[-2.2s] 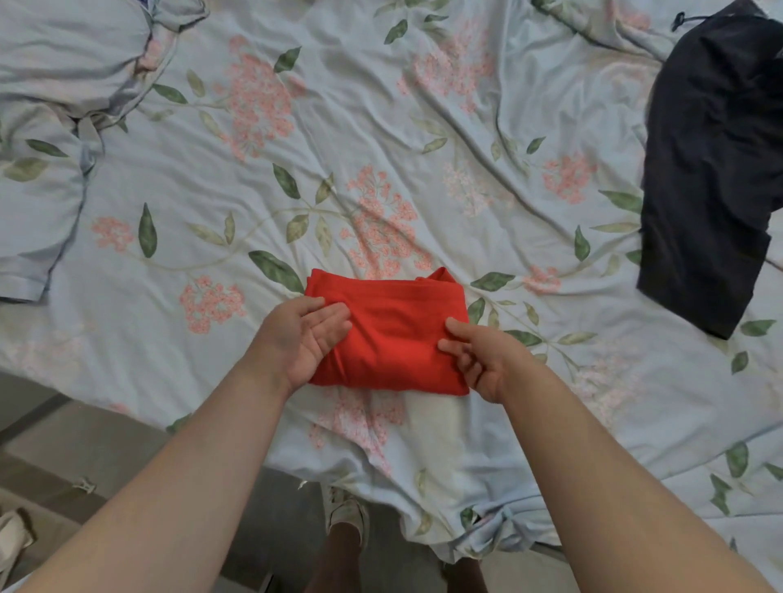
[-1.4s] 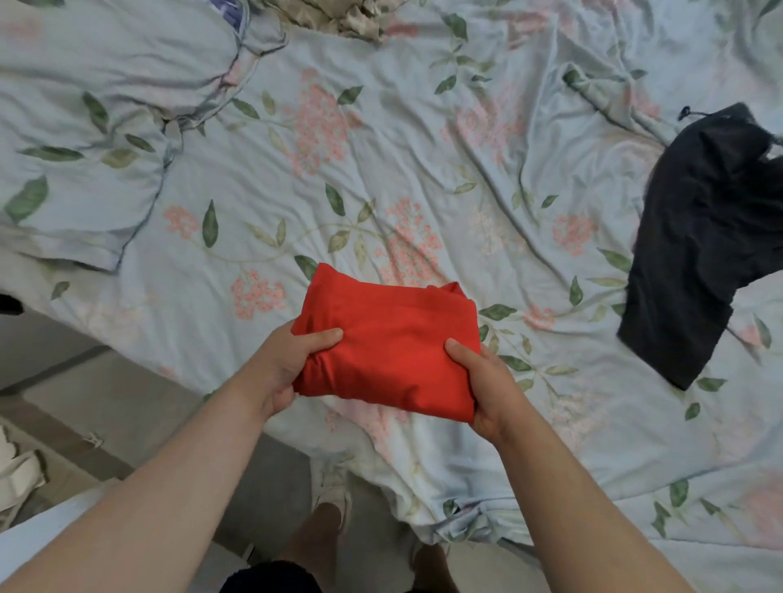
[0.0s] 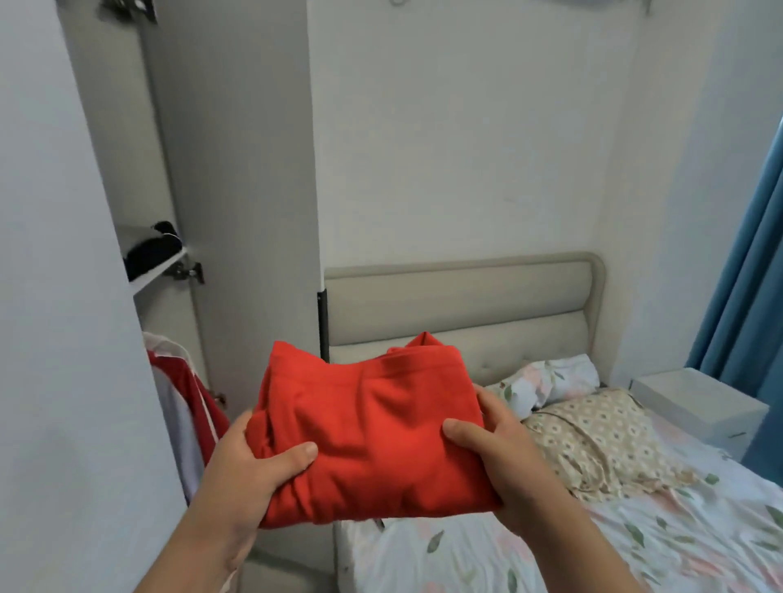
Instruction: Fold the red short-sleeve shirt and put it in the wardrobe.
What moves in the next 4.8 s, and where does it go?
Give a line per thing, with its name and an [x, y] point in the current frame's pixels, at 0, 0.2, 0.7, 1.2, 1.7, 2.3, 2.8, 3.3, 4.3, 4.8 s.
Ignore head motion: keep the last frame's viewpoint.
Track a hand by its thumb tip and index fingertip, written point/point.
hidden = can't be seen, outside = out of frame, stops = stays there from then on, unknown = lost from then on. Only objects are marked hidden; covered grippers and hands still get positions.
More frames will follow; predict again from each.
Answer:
red short-sleeve shirt: [373, 434] [291, 398] [251, 314] [263, 266] [217, 237] [190, 200] [112, 181] [125, 200] [117, 205] [115, 217]
left hand: [322, 457]/[296, 408] [252, 418]/[231, 376] [219, 343]/[205, 324] [234, 287]/[211, 277] [197, 255]/[177, 247] [168, 223]/[141, 212] [87, 188]/[33, 188] [105, 182]/[63, 151] [139, 236]/[83, 206] [204, 270]/[193, 247]
right hand: [438, 431]/[439, 391] [370, 398]/[374, 361] [327, 315]/[334, 298] [314, 277]/[316, 262] [272, 245]/[272, 227] [234, 219]/[221, 195] [140, 184]/[113, 163] [102, 190]/[84, 188] [135, 221]/[121, 214] [228, 276]/[220, 257]

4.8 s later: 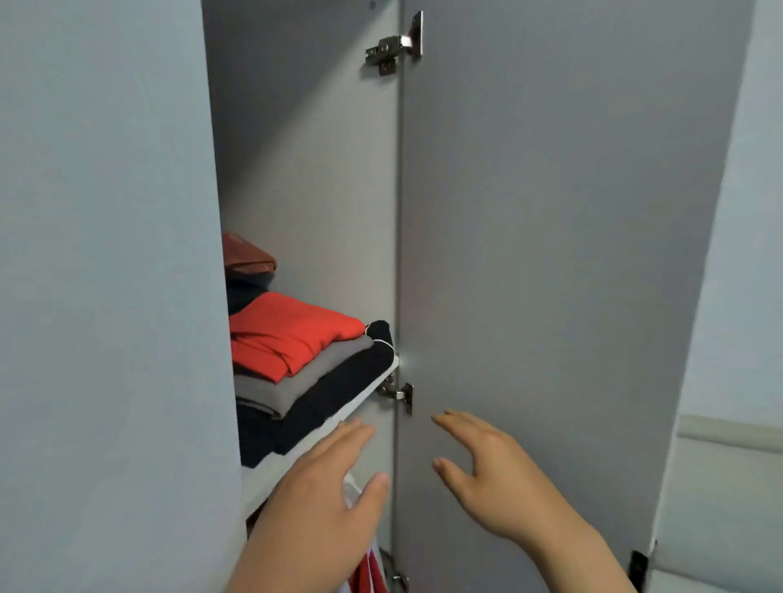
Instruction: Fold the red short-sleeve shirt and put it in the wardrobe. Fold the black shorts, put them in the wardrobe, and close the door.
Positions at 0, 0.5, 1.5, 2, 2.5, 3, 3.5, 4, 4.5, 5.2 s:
left hand: [388, 466]/[380, 408] outside/[554, 513] outside outside unknown
right hand: [434, 457]/[429, 407] outside/[674, 566] outside unknown

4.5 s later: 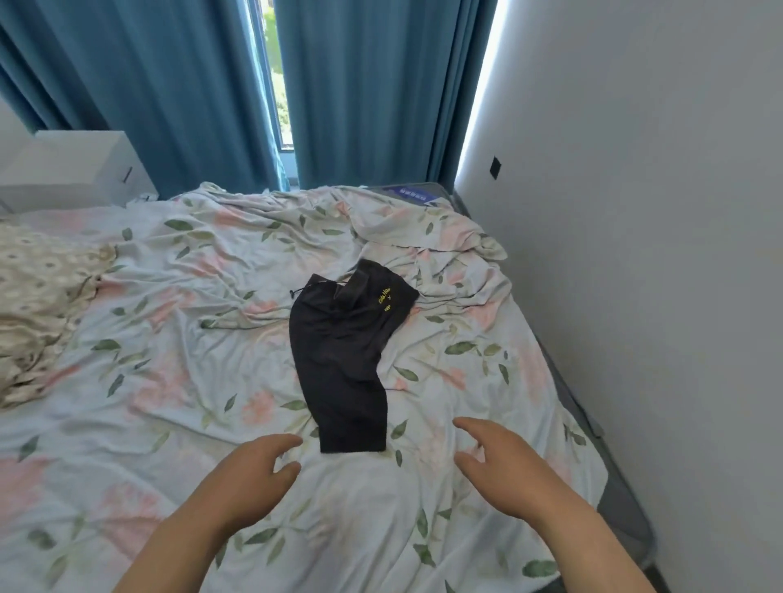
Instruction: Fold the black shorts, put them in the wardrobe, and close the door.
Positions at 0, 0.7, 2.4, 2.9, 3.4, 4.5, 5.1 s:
black shorts with yellow print: [343, 348] [343, 348] [373, 456] [371, 457] [373, 469] [181, 407] [31, 206]
left hand: [297, 457]/[302, 430] [335, 459]/[327, 444] [341, 495]/[330, 500] [338, 404]/[314, 384] [334, 435]/[336, 434] unknown
right hand: [455, 445]/[453, 410] [382, 438]/[385, 429] [422, 481]/[424, 486] [378, 413]/[362, 401] [407, 443]/[410, 437] [153, 399]/[160, 248] unknown

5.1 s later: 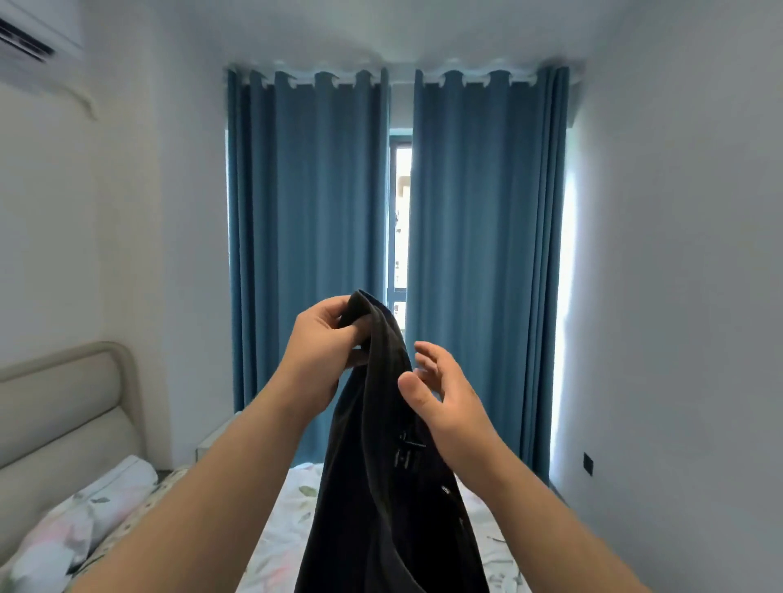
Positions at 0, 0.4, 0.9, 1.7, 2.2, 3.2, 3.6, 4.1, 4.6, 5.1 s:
black shorts with yellow print: [385, 477] [423, 453] [476, 422] [454, 414] [445, 397] [445, 400] [438, 398] [421, 436] outside outside
left hand: [375, 318]/[382, 318] [389, 289]/[393, 268] [445, 507]/[435, 493] [334, 327]/[341, 342] [326, 324]/[321, 319] [306, 321]/[307, 316] [307, 311]/[298, 299] [256, 328]/[255, 324] [256, 570]/[262, 559] outside
right hand: [395, 375]/[405, 345] [402, 326]/[402, 331] [466, 255]/[463, 240] [527, 292]/[526, 292] [562, 296]/[546, 302] [532, 287]/[529, 288] [541, 292]/[532, 283] [553, 306]/[551, 310] [579, 542]/[559, 532] outside

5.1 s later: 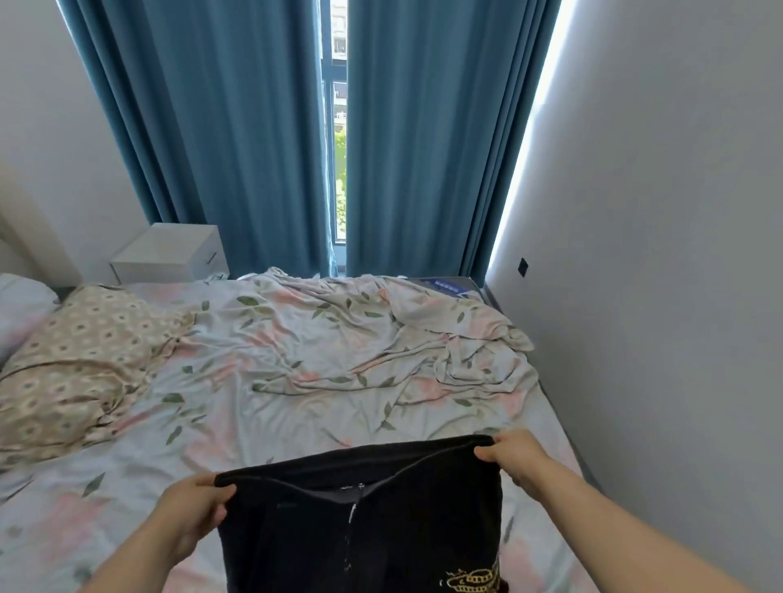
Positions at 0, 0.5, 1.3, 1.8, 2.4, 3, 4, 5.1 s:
black shorts with yellow print: [365, 532] [359, 513] [358, 491] [358, 491] [385, 499] [381, 517] [306, 539] [315, 571]
left hand: [228, 501]/[233, 496] [272, 472]/[269, 453] [324, 434]/[307, 419] [322, 435]/[304, 420] [411, 412]/[400, 405] [406, 418]/[406, 411] [272, 454]/[272, 454] outside
right hand: [480, 460]/[496, 456] [432, 452]/[429, 428] [394, 436]/[399, 416] [420, 460]/[424, 448] [465, 558]/[479, 549] [459, 548]/[457, 537] outside/[255, 588] outside

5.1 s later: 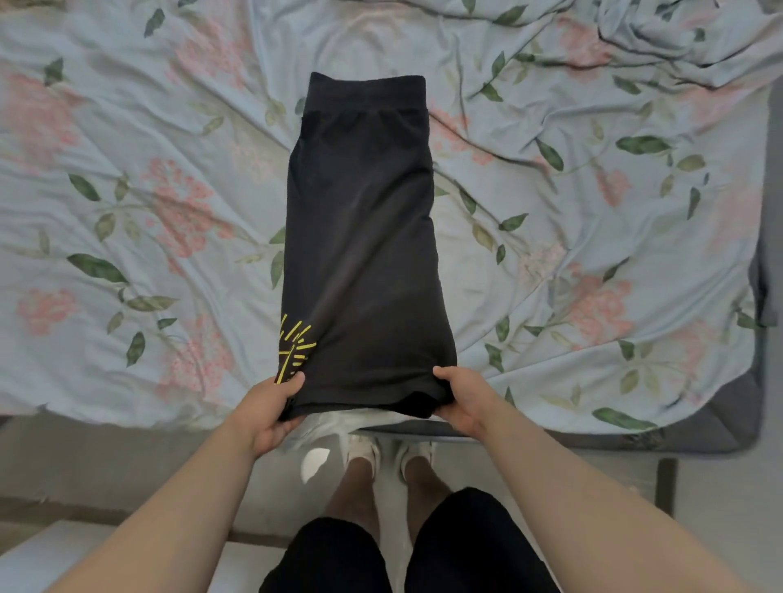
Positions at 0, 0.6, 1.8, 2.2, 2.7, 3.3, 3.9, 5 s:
black shorts with yellow print: [363, 251] [373, 338] [366, 259] [368, 265] [376, 297] [388, 392] [367, 336] [374, 336]
left hand: [304, 379]/[307, 377] [304, 426]/[292, 400] [323, 254]/[309, 254] [332, 253]/[327, 257] [327, 364]/[325, 351] [337, 456]/[337, 457] [292, 327]/[302, 332] [361, 355]/[337, 303]
right hand: [432, 374]/[421, 368] [459, 425]/[466, 395] [414, 247]/[428, 250] [408, 253]/[410, 254] [423, 339]/[427, 323] [454, 430]/[451, 424] [443, 305]/[444, 297] [390, 334]/[401, 291]

